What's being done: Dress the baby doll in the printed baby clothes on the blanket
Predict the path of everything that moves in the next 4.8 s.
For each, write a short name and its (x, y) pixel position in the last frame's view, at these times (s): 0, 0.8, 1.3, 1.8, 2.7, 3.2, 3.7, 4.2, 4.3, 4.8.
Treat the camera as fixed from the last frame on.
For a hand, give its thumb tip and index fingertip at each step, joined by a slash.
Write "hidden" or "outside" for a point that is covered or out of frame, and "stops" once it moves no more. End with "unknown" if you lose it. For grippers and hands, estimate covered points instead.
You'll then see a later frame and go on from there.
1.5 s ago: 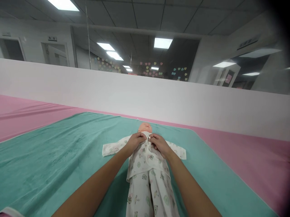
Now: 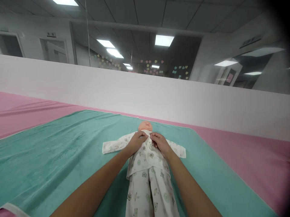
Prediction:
left hand: (147, 136)/(147, 139) (146, 136)/(144, 141) (145, 138)/(144, 141) (144, 139)/(142, 140) (144, 138)/(144, 140) (146, 138)/(145, 140) (144, 135)/(145, 137) (143, 137)/(145, 135) (143, 138)/(146, 137) (151, 146)/(152, 146)
right hand: (151, 136)/(151, 140) (149, 138)/(148, 139) (149, 140)/(148, 137) (149, 141)/(148, 137) (149, 140)/(148, 138) (149, 139)/(149, 138) (149, 139)/(149, 138) (149, 136)/(149, 136) (149, 137)/(149, 137) (153, 149)/(154, 149)

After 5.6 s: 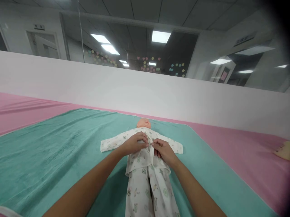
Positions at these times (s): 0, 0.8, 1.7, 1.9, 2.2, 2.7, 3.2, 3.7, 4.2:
left hand: (149, 144)/(148, 146) (150, 143)/(150, 143) (150, 142)/(149, 144) (150, 142)/(148, 144) (148, 146)/(147, 145) (146, 146)/(147, 145) (145, 145)/(145, 144) (146, 144)/(146, 143) (147, 141)/(148, 139)
right hand: (153, 143)/(153, 148) (153, 141)/(153, 148) (151, 145)/(150, 146) (150, 146)/(151, 145) (150, 148)/(150, 145) (151, 145)/(151, 144) stops

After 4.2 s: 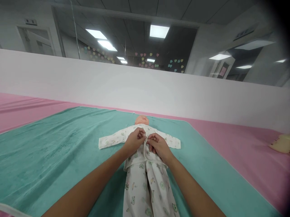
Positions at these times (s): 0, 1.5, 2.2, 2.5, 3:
white printed baby shirt: (144, 146) (150, 142) (144, 141) (144, 141) (146, 143)
left hand: (145, 137)/(145, 135) (131, 163)/(136, 161) (104, 137)/(100, 138) (103, 135)/(102, 134) (116, 161)/(116, 157)
right hand: (149, 139)/(149, 140) (172, 163)/(178, 168) (179, 139)/(180, 142) (181, 139)/(181, 137) (176, 156)/(174, 150)

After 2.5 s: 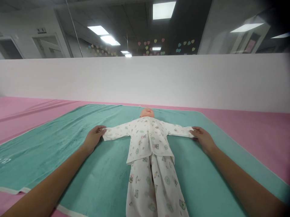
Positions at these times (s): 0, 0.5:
left hand: (107, 130)/(107, 128) (117, 155)/(118, 150)
right hand: (191, 131)/(191, 129) (184, 150)/(182, 143)

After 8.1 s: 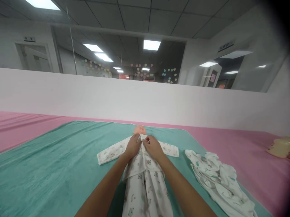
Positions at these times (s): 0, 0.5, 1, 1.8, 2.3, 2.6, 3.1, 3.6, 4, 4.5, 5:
right hand: (146, 140)/(147, 141) (142, 135)/(142, 138) (143, 134)/(144, 138) (149, 142)/(150, 143) (143, 144)/(145, 148) (145, 146)/(146, 150) (147, 143)/(148, 147) (146, 153)/(149, 157) (146, 156)/(148, 160) (147, 156)/(148, 160) (149, 153)/(147, 156)

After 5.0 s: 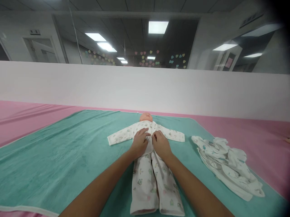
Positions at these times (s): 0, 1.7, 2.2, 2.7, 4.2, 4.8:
white printed baby shirt: (149, 135) (153, 134) (150, 133) (152, 133) (141, 135) (137, 137)
left hand: (145, 141)/(151, 136) (146, 136)/(146, 138) (134, 131)/(136, 129) (114, 134)/(114, 131) (124, 133)/(124, 129) (119, 133)/(121, 133)

